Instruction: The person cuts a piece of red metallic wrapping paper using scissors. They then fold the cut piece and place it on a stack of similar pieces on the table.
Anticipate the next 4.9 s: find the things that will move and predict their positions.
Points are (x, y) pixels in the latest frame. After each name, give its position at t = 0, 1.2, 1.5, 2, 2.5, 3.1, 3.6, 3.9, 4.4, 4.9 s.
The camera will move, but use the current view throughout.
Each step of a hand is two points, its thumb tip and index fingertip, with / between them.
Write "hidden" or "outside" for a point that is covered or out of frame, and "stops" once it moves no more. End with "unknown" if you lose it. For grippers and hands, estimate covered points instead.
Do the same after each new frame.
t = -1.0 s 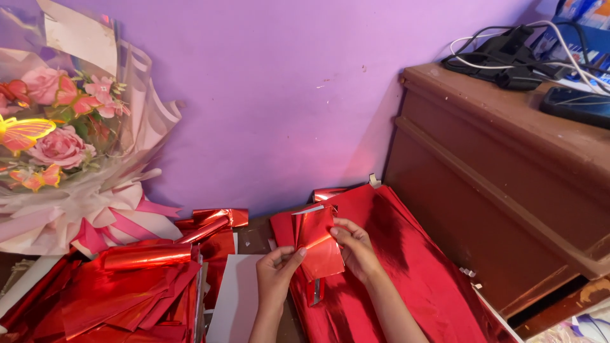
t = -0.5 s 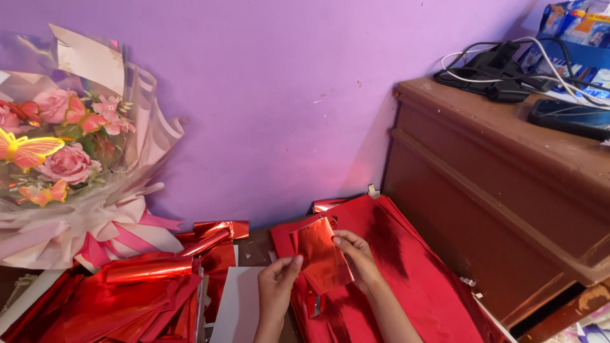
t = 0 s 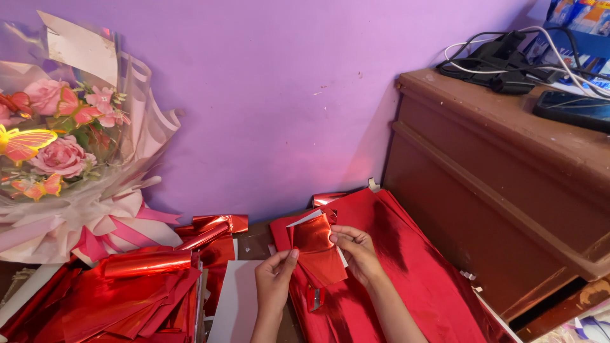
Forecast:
small red foil paper pieces: (317, 250) (330, 250) (331, 256) (334, 265) (328, 272) stops
red utility knife: (315, 293) (315, 293) (315, 282) (293, 268) (270, 245) (287, 260) (276, 262) (274, 264) (269, 264) (272, 268)
left hand: (296, 252)/(298, 250) (331, 272)/(308, 260) (329, 282)/(305, 278) (290, 280)/(281, 264) (286, 249)/(283, 242) (300, 259)/(295, 255) (284, 262)/(283, 261) (283, 261)/(282, 262) (278, 260)/(276, 257) (282, 264)/(282, 265)
right hand: (332, 239)/(332, 228) (345, 239)/(344, 239) (343, 244)/(348, 240) (342, 251)/(345, 245) (332, 258)/(339, 252) (329, 259)/(340, 254) (334, 260)/(337, 255) (337, 259)/(319, 257) (333, 262)/(319, 259) (330, 263)/(319, 260)

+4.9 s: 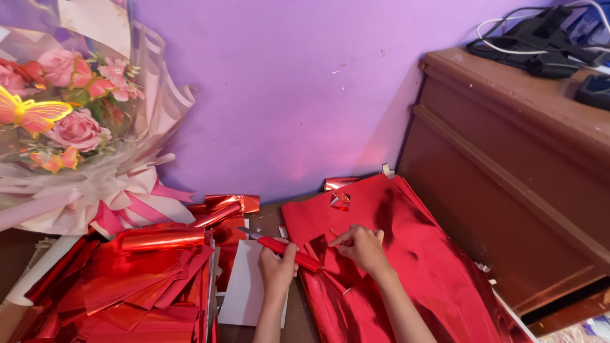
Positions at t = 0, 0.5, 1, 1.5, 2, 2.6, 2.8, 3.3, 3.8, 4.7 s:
red utility knife: (284, 251) (257, 245) (280, 247) (281, 254) (294, 258) (303, 261) (308, 262) (314, 266) (298, 259) (283, 248)
curled red foil sheet: (163, 239) (163, 239) (163, 239) (163, 239) (163, 239) (163, 239) (163, 239) (163, 239) (163, 239) (209, 230)
left hand: (293, 246)/(293, 247) (269, 240)/(269, 239) (292, 240)/(284, 244) (286, 246)/(284, 253) (298, 251)/(297, 254) (305, 252)/(306, 258) (310, 253)/(310, 261) (316, 257)/(316, 262) (297, 250)/(300, 254) (298, 243)/(289, 248)
right hand: (341, 247)/(330, 244) (342, 249)/(331, 245) (344, 247)/(331, 245) (344, 247)/(331, 244) (342, 246)/(331, 244) (339, 246)/(331, 245) (340, 246)/(331, 245) (339, 247)/(331, 246) (340, 247)/(332, 246) (327, 264)/(319, 246)

